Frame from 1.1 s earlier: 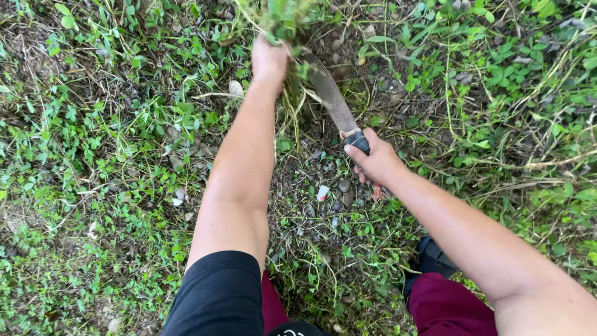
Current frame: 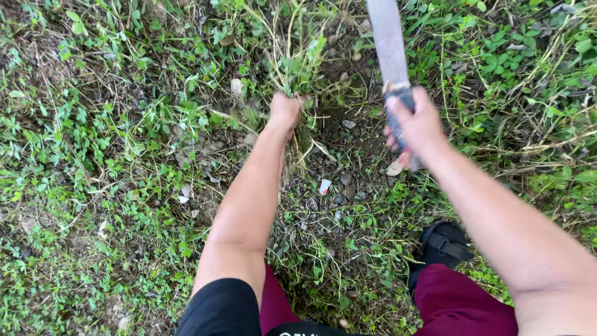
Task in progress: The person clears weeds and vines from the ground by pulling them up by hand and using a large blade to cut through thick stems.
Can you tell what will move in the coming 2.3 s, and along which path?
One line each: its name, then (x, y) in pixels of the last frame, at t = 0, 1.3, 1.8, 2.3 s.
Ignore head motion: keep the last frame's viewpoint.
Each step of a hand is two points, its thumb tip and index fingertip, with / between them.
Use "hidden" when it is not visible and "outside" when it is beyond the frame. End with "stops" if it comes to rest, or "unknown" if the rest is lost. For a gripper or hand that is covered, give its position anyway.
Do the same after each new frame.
large machete with a dark handle: (396, 77) (375, 133) (308, 119) (282, 120)
bunch of green weeds and vines: (291, 79) (260, 77) (200, 109) (179, 108)
left hand: (305, 98)/(297, 98) (272, 103)/(254, 92) (203, 132)/(199, 124) (187, 121)/(172, 109)
right hand: (387, 111)/(392, 108) (383, 150)/(388, 149) (315, 145)/(320, 136) (291, 138)/(298, 132)

